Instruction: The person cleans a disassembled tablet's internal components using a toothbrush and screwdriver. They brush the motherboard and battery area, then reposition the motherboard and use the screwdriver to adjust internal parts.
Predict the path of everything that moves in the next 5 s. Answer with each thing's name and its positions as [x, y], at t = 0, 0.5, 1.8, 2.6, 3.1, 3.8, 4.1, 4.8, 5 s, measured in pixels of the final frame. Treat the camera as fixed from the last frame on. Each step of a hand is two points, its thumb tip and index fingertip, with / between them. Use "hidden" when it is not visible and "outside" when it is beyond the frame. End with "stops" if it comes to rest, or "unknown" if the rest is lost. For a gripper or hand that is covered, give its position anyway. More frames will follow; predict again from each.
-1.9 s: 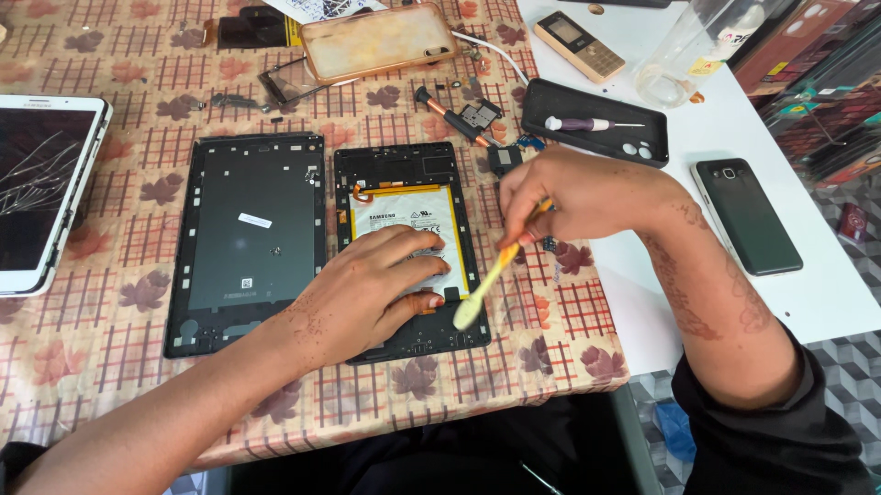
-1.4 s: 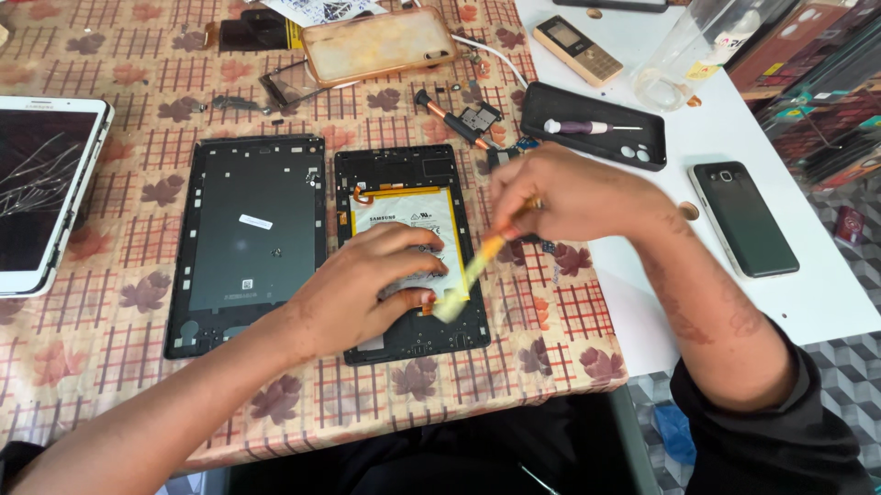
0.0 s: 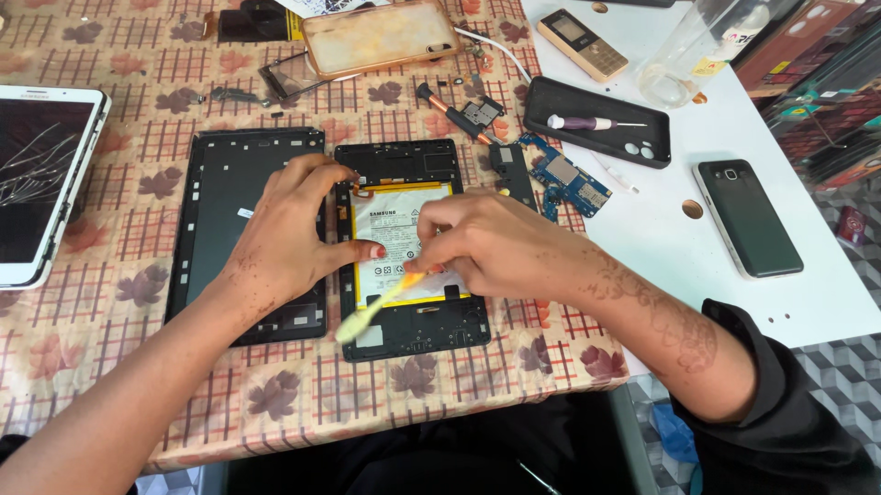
yellow-orange toothbrush: [410, 279] [434, 282] [404, 229] [403, 186] [495, 76] [566, 115] stops
blue motherboard: [566, 176] [566, 176] [566, 176] [566, 176] [566, 176] [566, 176] [562, 177] [537, 133] [494, 143]
opened tablet body with battery: [409, 247] [409, 247] [409, 247] [409, 247] [409, 247] [409, 247] [409, 247] [413, 259] [418, 268]
left hand: [375, 259]/[346, 176] [374, 260]/[347, 177] [315, 207]/[341, 166] [296, 193]/[313, 146] [349, 211]/[349, 172] [367, 234]/[375, 190] [369, 234]/[374, 189] [375, 249]/[388, 214] [380, 261]/[390, 225]
right hand: [459, 258]/[412, 271] [458, 265]/[427, 280] [438, 214]/[406, 223] [438, 191]/[413, 178] [524, 99]/[508, 64] [564, 149]/[569, 134] [554, 181]/[563, 141] [543, 116]/[544, 91] [521, 133]/[514, 113]

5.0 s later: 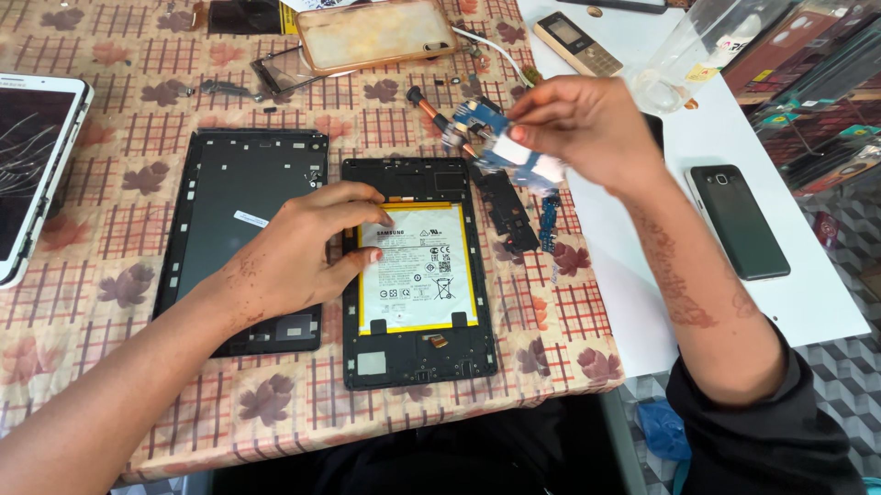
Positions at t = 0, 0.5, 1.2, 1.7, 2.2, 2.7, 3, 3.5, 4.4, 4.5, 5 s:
blue motherboard: [507, 147] [423, 170] [413, 159] [412, 159] [432, 150] [401, 175] stops
left hand: [375, 261]/[386, 226] [373, 258]/[372, 215] [368, 238]/[348, 160] [369, 223]/[357, 148] [371, 229]/[372, 153] [342, 194]/[346, 150] [336, 197]/[347, 151] [328, 206]/[351, 154] [328, 226]/[377, 182] [329, 227]/[383, 181] [333, 226]/[375, 174]
right hand: [518, 137]/[512, 116] [448, 202]/[419, 150] [451, 160]/[429, 145] [454, 158]/[431, 131] [450, 175]/[445, 127] [435, 194]/[422, 172] [434, 181]/[421, 161] [433, 190]/[421, 171] [437, 196]/[415, 193] [443, 198]/[417, 196] [452, 182]/[425, 173]

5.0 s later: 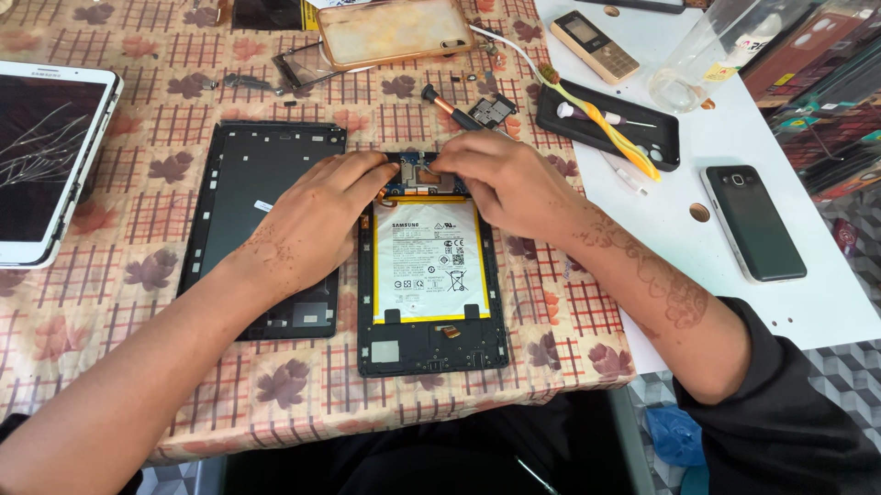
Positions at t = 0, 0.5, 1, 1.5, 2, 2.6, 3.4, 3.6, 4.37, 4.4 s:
left hand: [347, 218]/[390, 168] [355, 219]/[402, 190] [354, 218]/[402, 188] [357, 216]/[405, 192] [368, 208]/[399, 196] [358, 211]/[397, 192] [370, 211]/[410, 191] stops
right hand: [466, 177]/[439, 167] [492, 190]/[438, 169] [483, 201]/[430, 188] [486, 198]/[426, 193] [461, 209]/[424, 198] [461, 209]/[423, 192] [466, 195]/[433, 186] [469, 203]/[433, 188] [469, 195]/[431, 189] [468, 188]/[428, 184]

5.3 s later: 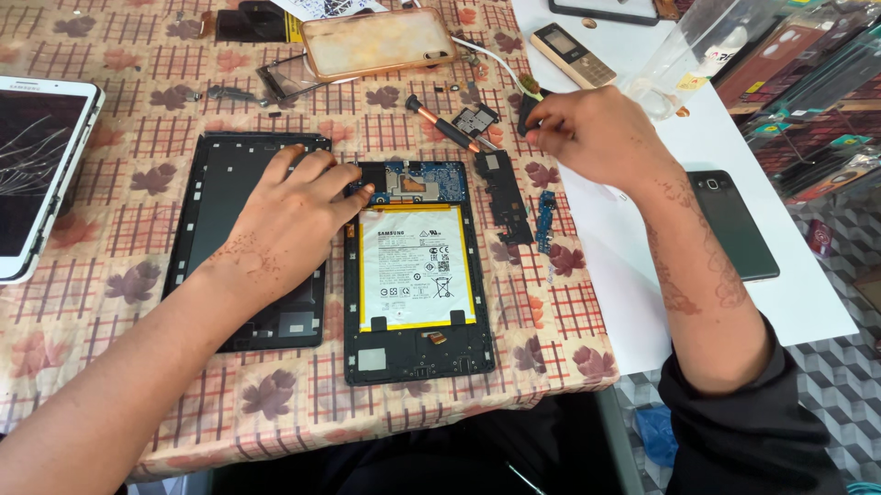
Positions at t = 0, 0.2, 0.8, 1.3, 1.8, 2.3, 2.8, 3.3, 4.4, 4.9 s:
black plastic cover strip: [505, 198] [505, 198] [506, 200] [517, 193] [551, 188] [490, 202] [502, 219] [501, 222] [501, 182] [537, 163]
black and orange screwdriver: [450, 131] [450, 131] [450, 131] [450, 134] [454, 153] [458, 147] [446, 154] stops
left hand: [333, 212]/[363, 192] [334, 214]/[361, 195] [333, 214]/[367, 178] [327, 212]/[356, 214] [323, 214]/[354, 215] [325, 222]/[357, 220] stops
right hand: [536, 138]/[534, 124] [535, 167]/[534, 146] [493, 183]/[491, 134] [505, 158]/[493, 131] [512, 165]/[491, 149] [507, 144]/[498, 108] [503, 199]/[510, 166] [503, 196]/[506, 165] [507, 162]/[496, 148] [534, 144]/[540, 122]

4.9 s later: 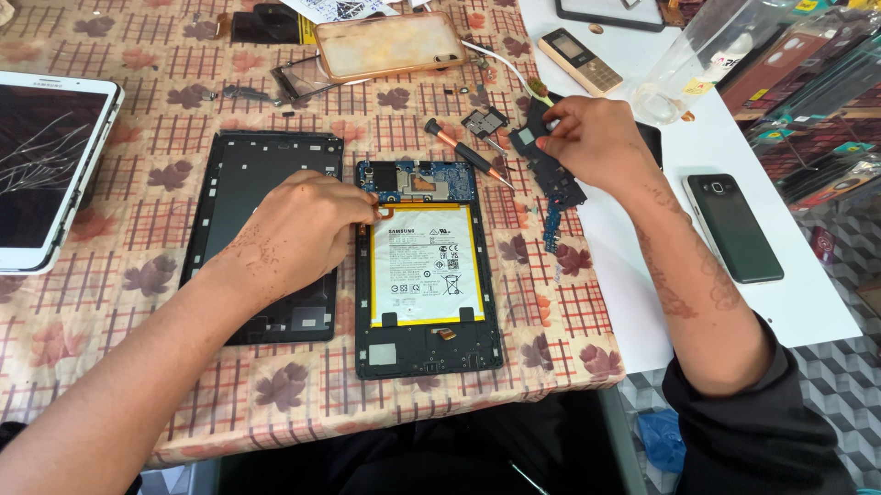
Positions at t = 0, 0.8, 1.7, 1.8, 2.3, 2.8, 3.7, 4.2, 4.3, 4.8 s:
small metal shield plate: [485, 121] [486, 103] [390, 171] [388, 175] [389, 181] [389, 180] [398, 182] stops
left hand: [337, 223]/[367, 221] [339, 223]/[369, 221] [338, 230]/[364, 223] [338, 230]/[366, 222] [345, 223]/[368, 220] [339, 221]/[371, 217] [359, 224]/[384, 203] [348, 218]/[379, 201] [365, 216]/[379, 200] [389, 275]/[375, 209]
right hand: [543, 145]/[549, 123] [530, 104]/[525, 84] [433, 180]/[437, 170] [430, 187]/[432, 176] [427, 201]/[425, 193] [435, 200]/[424, 193] [462, 180]/[425, 176] [540, 130]/[531, 115] [508, 140]/[509, 124] [597, 480]/[618, 471]

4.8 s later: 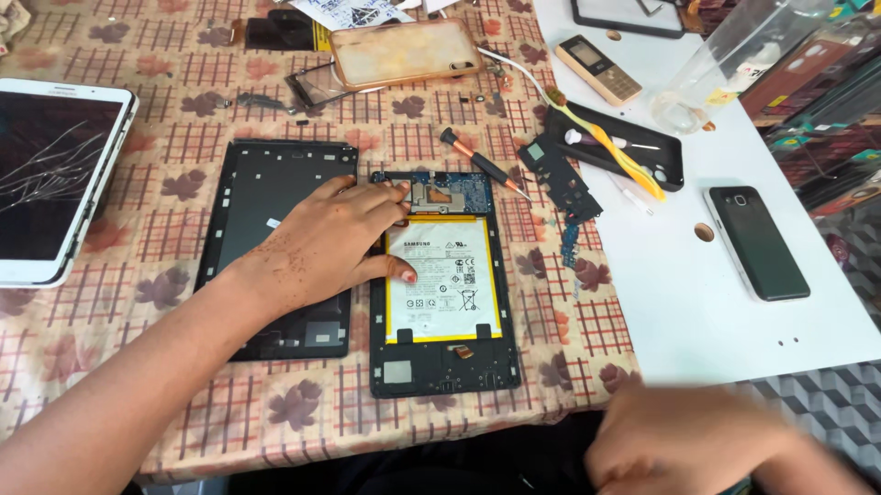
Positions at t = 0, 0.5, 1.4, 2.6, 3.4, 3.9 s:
silver precision screwdriver: hidden hidden hidden [383, 139] [379, 146] [464, 139]
left hand: [411, 285]/[396, 218] [409, 288]/[398, 219] [445, 303]/[399, 205] [444, 320]/[402, 202] stops
right hand: outside/[642, 489] [539, 491]/[548, 493] [517, 492]/[514, 487] [376, 151]/[382, 134] [371, 159]/[377, 143] [455, 145]/[458, 128]

